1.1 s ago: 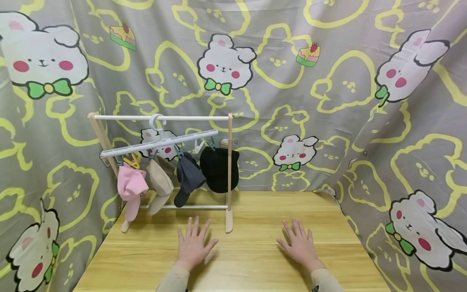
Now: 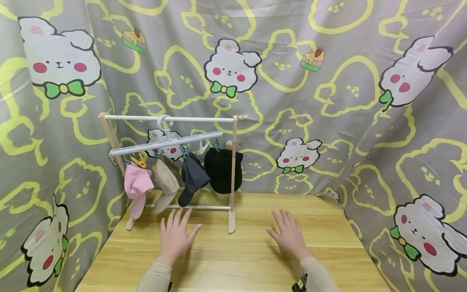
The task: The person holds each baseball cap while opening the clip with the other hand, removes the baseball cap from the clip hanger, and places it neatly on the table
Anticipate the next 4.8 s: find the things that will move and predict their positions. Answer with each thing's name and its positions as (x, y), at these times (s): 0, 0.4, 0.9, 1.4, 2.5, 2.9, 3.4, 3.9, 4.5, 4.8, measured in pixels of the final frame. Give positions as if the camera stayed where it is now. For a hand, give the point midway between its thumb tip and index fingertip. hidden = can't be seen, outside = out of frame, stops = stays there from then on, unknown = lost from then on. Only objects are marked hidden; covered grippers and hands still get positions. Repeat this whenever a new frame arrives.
left hand: (195, 218) (184, 212) (171, 202) (162, 194) (137, 169) (127, 156) (116, 140) (113, 117) (113, 106) (120, 106)
right hand: (271, 222) (265, 214) (257, 206) (250, 198) (240, 168) (238, 149) (233, 134) (222, 118) (212, 112) (213, 114)

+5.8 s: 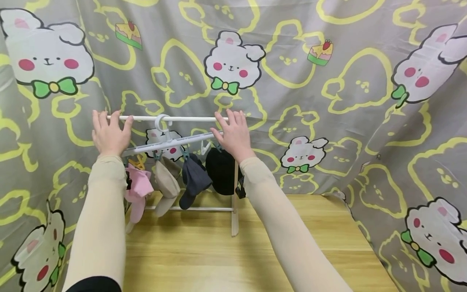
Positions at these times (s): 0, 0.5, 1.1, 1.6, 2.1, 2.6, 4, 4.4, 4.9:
wooden drying rack: (177, 168) (178, 168) (178, 168) (183, 169) (190, 169) (196, 169) (214, 169) (220, 169) (228, 169)
pale blue clip hanger: (166, 144) (166, 144) (166, 144) (173, 145) (181, 146) (189, 145) (208, 144) (214, 143) (223, 143)
pink baseball cap: (138, 187) (138, 187) (139, 189) (144, 194) (152, 197) (160, 199) (180, 202) (185, 203) (195, 202)
right hand: (213, 120) (214, 120) (217, 121) (225, 120) (232, 120) (239, 120) (260, 120) (267, 120) (276, 119)

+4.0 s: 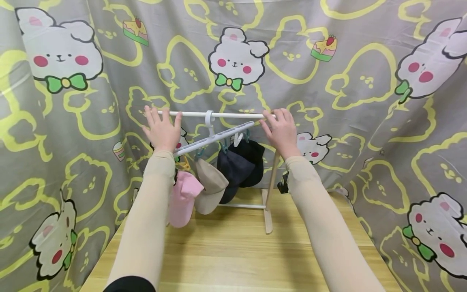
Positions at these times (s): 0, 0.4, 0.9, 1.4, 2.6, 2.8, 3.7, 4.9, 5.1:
wooden drying rack: (217, 164) (223, 164) (231, 164) (237, 162) (246, 163) stops
pale blue clip hanger: (212, 139) (218, 138) (226, 139) (233, 137) (242, 139) stops
pink baseball cap: (185, 195) (189, 195) (199, 195) (206, 193) (214, 194) stops
left hand: (172, 108) (180, 109) (189, 108) (197, 107) (206, 109) (205, 109) (205, 112) (202, 118) (202, 122)
right hand: (263, 116) (270, 116) (278, 115) (285, 114) (295, 114) (295, 115) (295, 116) (296, 123) (296, 127)

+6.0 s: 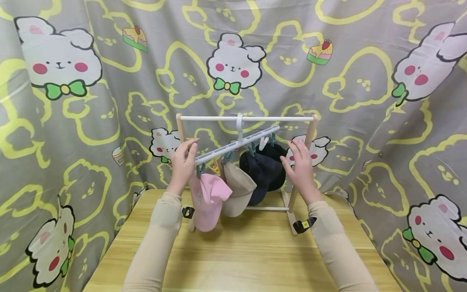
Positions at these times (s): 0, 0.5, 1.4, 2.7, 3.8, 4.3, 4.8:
pink baseball cap: (209, 200) (209, 200) (209, 200) (209, 200) (207, 209) stops
left hand: (196, 142) (192, 152) (189, 162) (191, 166) (192, 177) (189, 182) (186, 189)
right hand: (286, 150) (277, 159) (261, 173) (231, 191) (216, 187) (214, 183) (211, 179)

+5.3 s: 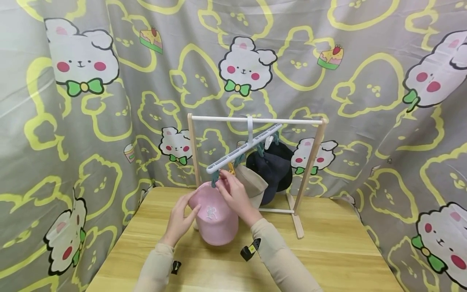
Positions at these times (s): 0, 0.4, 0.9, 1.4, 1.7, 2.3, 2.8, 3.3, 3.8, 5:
pink baseball cap: (216, 213) (217, 214) (217, 215) (221, 215) (223, 217) (223, 219) (220, 221) (217, 222) (214, 224) (201, 221)
left hand: (198, 200) (200, 207) (200, 212) (209, 217) (212, 219) (214, 220) (213, 220) (208, 215) (207, 215) (196, 209)

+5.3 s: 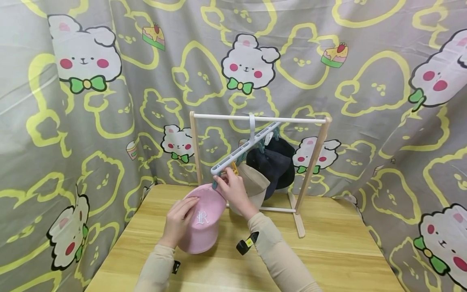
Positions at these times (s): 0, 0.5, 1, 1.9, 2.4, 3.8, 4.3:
pale blue clip hanger: (250, 144) (250, 144) (250, 144) (250, 143) (250, 144) (240, 142) (240, 142)

